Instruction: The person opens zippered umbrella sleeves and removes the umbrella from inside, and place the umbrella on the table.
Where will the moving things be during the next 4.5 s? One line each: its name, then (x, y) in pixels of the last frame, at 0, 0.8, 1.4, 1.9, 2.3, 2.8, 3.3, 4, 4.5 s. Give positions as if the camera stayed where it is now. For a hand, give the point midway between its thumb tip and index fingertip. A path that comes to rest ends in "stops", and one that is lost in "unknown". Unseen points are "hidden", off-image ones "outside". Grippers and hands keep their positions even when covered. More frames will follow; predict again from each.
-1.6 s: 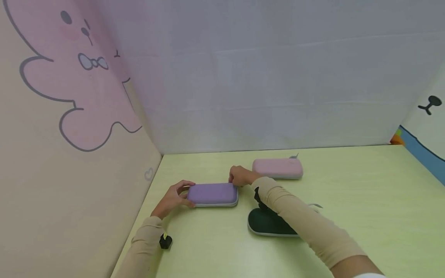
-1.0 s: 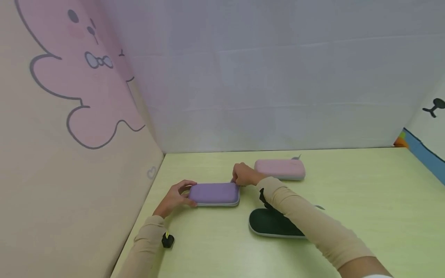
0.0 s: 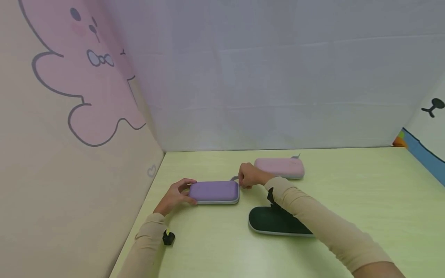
right hand: (242, 186) (243, 189) (244, 192) (244, 194) (242, 196) (241, 199) (237, 202) (233, 199) (229, 201)

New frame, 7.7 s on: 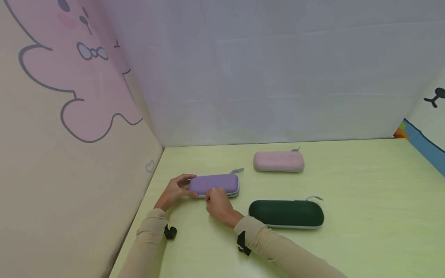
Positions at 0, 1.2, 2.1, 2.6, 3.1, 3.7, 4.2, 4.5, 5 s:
left hand: (196, 186) (197, 187) (198, 189) (198, 190) (199, 190) (201, 191) (202, 191) (203, 192) (206, 191)

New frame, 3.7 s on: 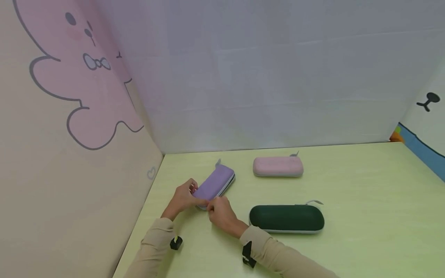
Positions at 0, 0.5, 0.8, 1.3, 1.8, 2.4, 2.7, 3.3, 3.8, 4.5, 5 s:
purple zippered umbrella case: (214, 185) (213, 185) (212, 184) (211, 184) (210, 184) (210, 187) (209, 187) (207, 189) (207, 191) stops

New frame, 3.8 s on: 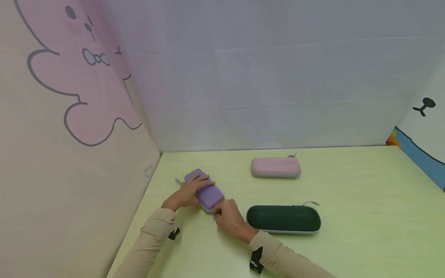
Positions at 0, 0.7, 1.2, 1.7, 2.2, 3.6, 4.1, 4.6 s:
left hand: (205, 194) (207, 194) (207, 193) (191, 188) (189, 187) (190, 192) stops

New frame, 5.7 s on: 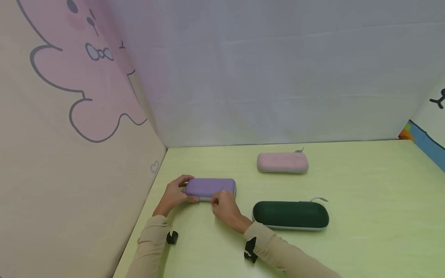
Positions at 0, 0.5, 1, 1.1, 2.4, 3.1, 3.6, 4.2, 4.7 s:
purple zippered umbrella case: (211, 189) (211, 189) (210, 190) (211, 190) (210, 190) (208, 195) (209, 199) (209, 204) (209, 205)
left hand: (195, 189) (195, 189) (195, 190) (195, 190) (193, 188) (191, 190) (189, 197) (187, 205) (188, 210)
right hand: (212, 203) (209, 203) (211, 206) (209, 207) (200, 202) (212, 184) (222, 177) (226, 186) (225, 192)

